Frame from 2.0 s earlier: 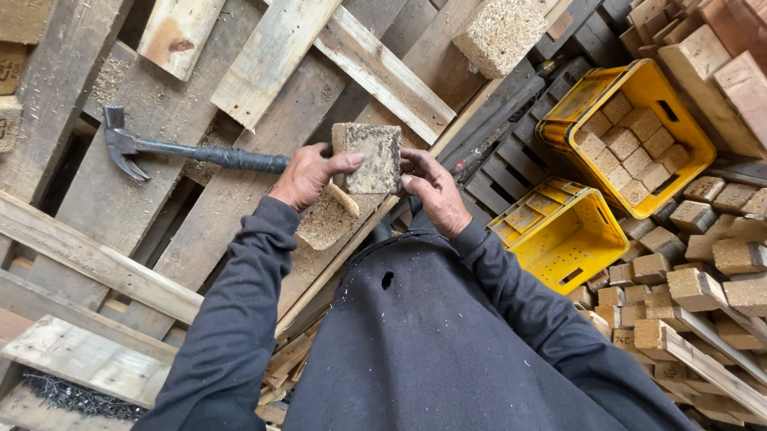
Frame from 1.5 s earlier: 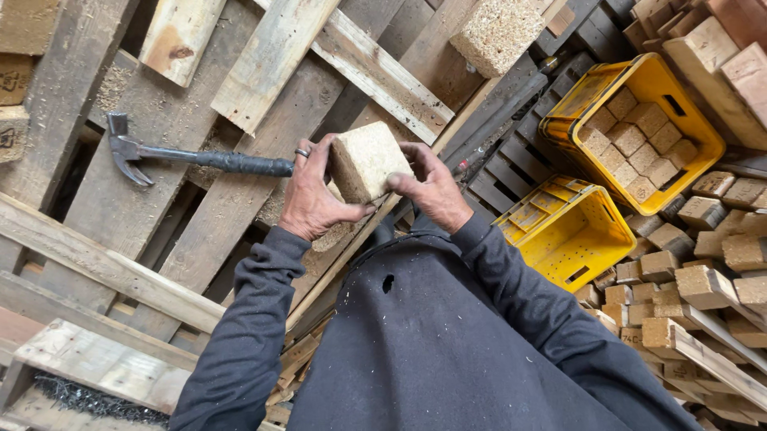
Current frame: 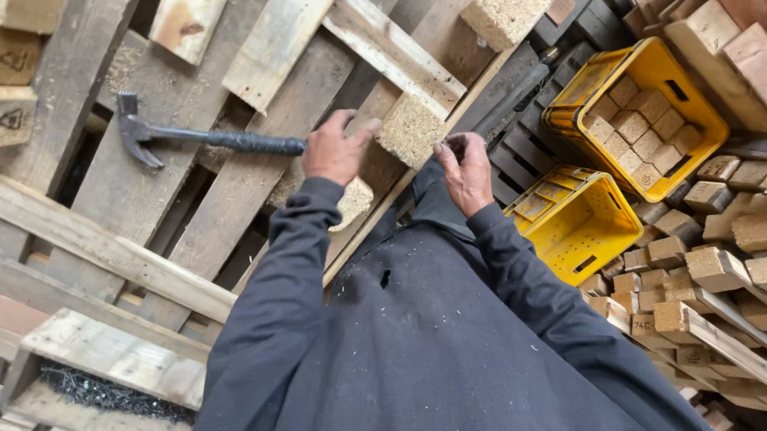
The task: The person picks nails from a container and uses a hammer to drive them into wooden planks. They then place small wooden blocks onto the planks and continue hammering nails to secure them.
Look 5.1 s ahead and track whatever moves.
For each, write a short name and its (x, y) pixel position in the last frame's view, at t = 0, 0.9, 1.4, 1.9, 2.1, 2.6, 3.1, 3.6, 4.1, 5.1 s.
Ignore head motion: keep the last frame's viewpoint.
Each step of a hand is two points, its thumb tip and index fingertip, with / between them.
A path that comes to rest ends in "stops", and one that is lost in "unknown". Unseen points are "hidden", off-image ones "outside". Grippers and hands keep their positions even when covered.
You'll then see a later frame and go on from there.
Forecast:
chipboard block with a recycling stamp: (350, 201) (328, 204) (342, 200) (349, 195) (355, 188) (355, 198) (331, 209) (335, 195) (359, 195) (349, 184)
left hand: (386, 116)/(357, 105) (319, 150)/(311, 184) (314, 157)/(332, 160) (324, 157)/(327, 182) (326, 158)/(331, 171) (327, 181)/(329, 182) (321, 190)/(329, 188) (340, 180)/(322, 145) (355, 183)/(347, 155) (301, 174)/(311, 158)
right hand: (427, 125)/(438, 128) (356, 144)/(359, 171) (377, 160)/(368, 154) (352, 216)/(377, 159) (357, 227)/(383, 163) (376, 171)/(378, 186) (357, 225)/(354, 186) (362, 227)/(360, 198) (370, 220)/(368, 202) (379, 171)/(379, 157)

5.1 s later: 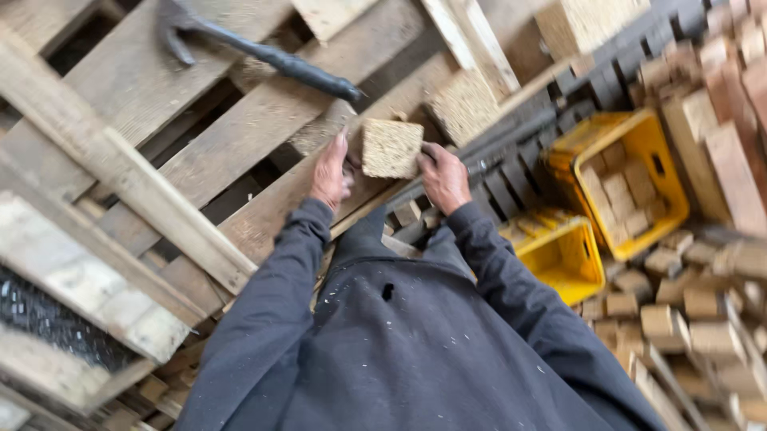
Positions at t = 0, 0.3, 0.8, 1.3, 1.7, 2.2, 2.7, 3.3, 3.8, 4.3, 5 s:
chipboard block with a recycling stamp: (391, 148) (385, 139) (369, 140) (376, 168) (368, 177) (371, 166) (371, 152) hidden hidden (387, 134) (387, 134)
long pale wooden plank: (331, 14) (331, 14) (331, 14) (331, 14) (331, 14) (331, 14) (331, 14) outside (483, 64) (480, 108) (506, 79)
left hand: (344, 126)/(351, 117) (356, 157)/(351, 144) (370, 142)/(355, 123) (360, 148)/(358, 135) (357, 170)/(332, 140) (396, 195)/(346, 145) (398, 169)/(352, 127) outside (459, 123)/(406, 84) (459, 159)/(414, 119) (599, 63)/outside
right hand: (416, 148)/(417, 136) (413, 137)/(417, 129) (404, 139)/(402, 98) (414, 189)/(402, 155) (414, 188)/(402, 161) (393, 165)/(397, 149) (468, 123)/(465, 106) outside outside outside outside

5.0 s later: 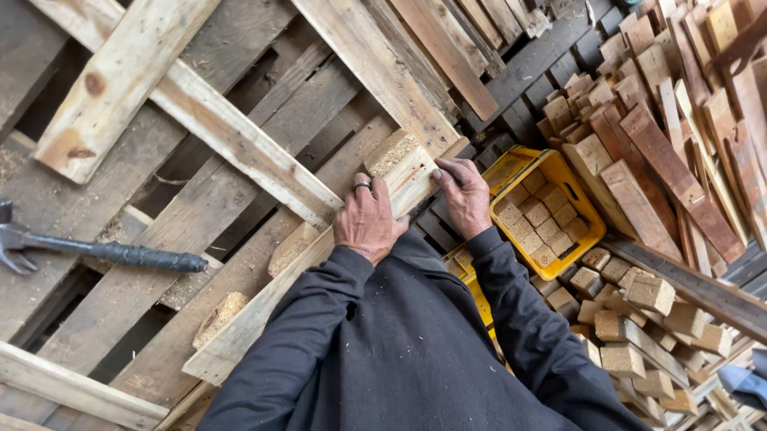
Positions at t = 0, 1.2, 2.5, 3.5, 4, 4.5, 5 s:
left hand: (417, 211)/(377, 165) (417, 209)/(382, 158) (397, 207)/(357, 156) (408, 215)/(374, 181) (395, 232)/(360, 196) (397, 234)/(362, 195) (412, 215)/(376, 181)
right hand: (422, 152)/(426, 137) (423, 152)/(423, 138) (436, 159)/(434, 139) (414, 201)/(436, 147) (431, 182)/(429, 172) stops

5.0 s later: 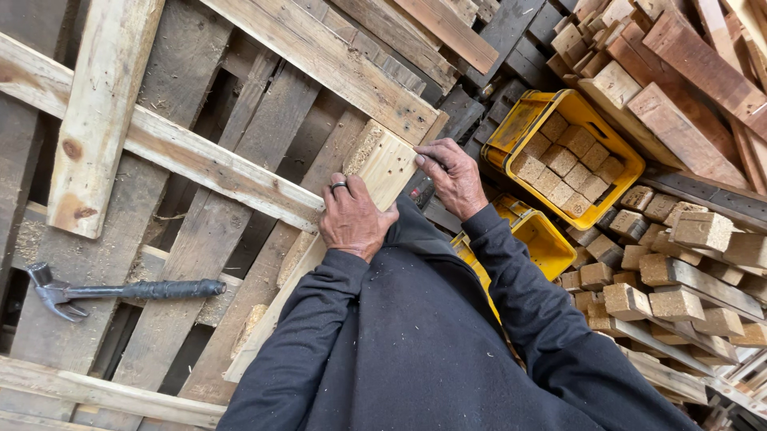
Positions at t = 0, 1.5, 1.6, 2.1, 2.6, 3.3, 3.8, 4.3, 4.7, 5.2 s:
long pale wooden plank: (316, 257) (319, 262) (316, 261) (300, 265) stops
claw hammer with a black wrapped handle: (120, 291) (120, 291) (120, 291) (120, 291) (76, 276) (226, 283) (435, 279) (474, 250) (463, 231) (506, 230)
handful of nails: hidden hidden hidden (243, 228) (168, 336) (165, 361) (343, 275) (374, 156) (383, 161) (384, 164)
left hand: (403, 199)/(355, 173) (404, 198)/(359, 167) (404, 195)/(356, 163) (210, 202)/(229, 204) (141, 330)/(135, 304) (140, 356)/(148, 346) (326, 258)/(335, 261) (393, 150)/(388, 141) (403, 149)/(399, 140) (395, 152)/(390, 141)
right hand: (417, 158)/(414, 148) (414, 151)/(412, 140) (409, 147)/(407, 137) (325, 152)/(315, 137) (161, 282)/(132, 255) (265, 318)/(279, 309) (423, 320)/(428, 317) (454, 294)/(454, 282) (449, 271)/(446, 261) (483, 283)/(474, 274)

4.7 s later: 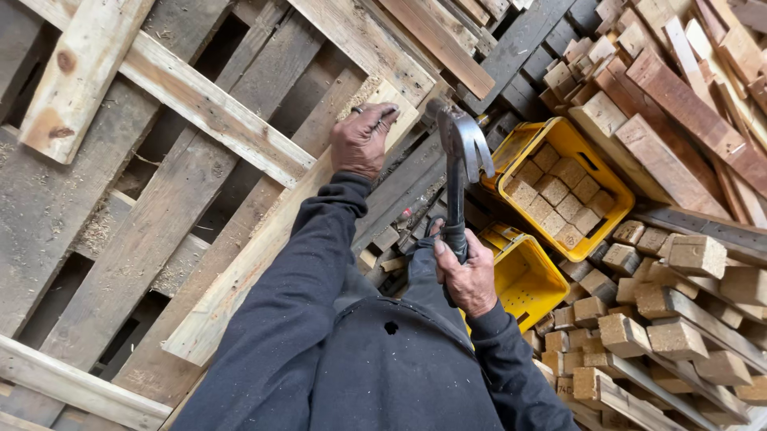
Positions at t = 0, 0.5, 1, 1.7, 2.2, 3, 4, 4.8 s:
claw hammer with a black wrapped handle: (455, 198) (499, 164) (628, 156) (734, 309) (464, 164) (412, 189) (425, 178) (423, 170)
handful of nails: (379, 121) (379, 123) (349, 101) (346, 96) (334, 104) (325, 106) (351, 109) (294, 101)
left hand: (399, 110)/(396, 100) (391, 110)/(387, 98) (357, 87)/(357, 90) (350, 88)/(352, 81) (336, 92)/(341, 88) (321, 83)/(322, 84) (378, 102)/(367, 94) (293, 87)/(293, 78)
right hand: (438, 244)/(436, 237) (474, 233)/(464, 232) (521, 219)/(499, 208) (648, 282)/(603, 225) (439, 212)/(444, 212) (414, 234)/(419, 236) (425, 223)/(428, 233) (425, 213)/(431, 220)

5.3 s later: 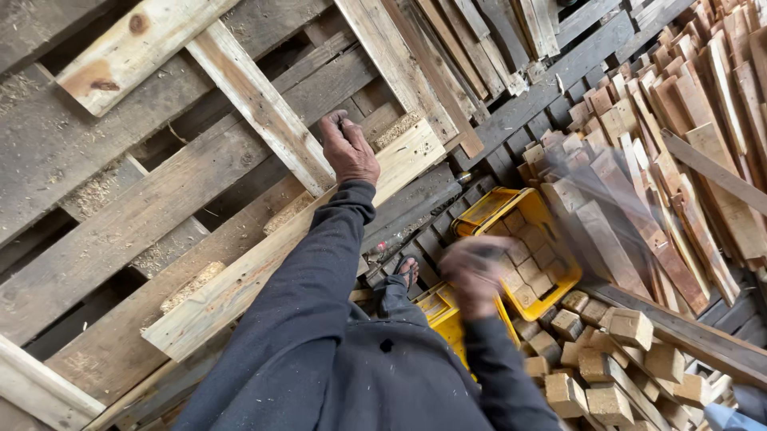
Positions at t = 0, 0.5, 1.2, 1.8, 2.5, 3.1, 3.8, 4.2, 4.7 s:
long pale wooden plank: (288, 242) (288, 242) (288, 242) (288, 242) (315, 224) (319, 226) (318, 229) (316, 227) (315, 238)
claw hammer with a black wrapped handle: (551, 227) (669, 333) (438, 197) (369, 206) (404, 278) (303, 304) (311, 297) (337, 318) (374, 320)
handful of nails: (340, 119) (338, 118) (342, 118) (263, 202) hidden hidden hidden hidden hidden
left hand: (343, 111)/(342, 102) (343, 110)/(343, 105) (338, 108)/(343, 104) (277, 185)/(267, 177) (315, 260)/(278, 222) (312, 264)/(279, 228) (316, 262)/(285, 231) (314, 256)/(286, 227) (304, 255)/(256, 209)
right hand: (468, 236)/(456, 241) (543, 256)/(524, 247) (430, 231)/(436, 239) (373, 249)/(380, 253) (390, 322)/(397, 327) (345, 339)/(352, 319) (337, 333)/(347, 310) (373, 357)/(378, 334) (391, 361)/(399, 336)

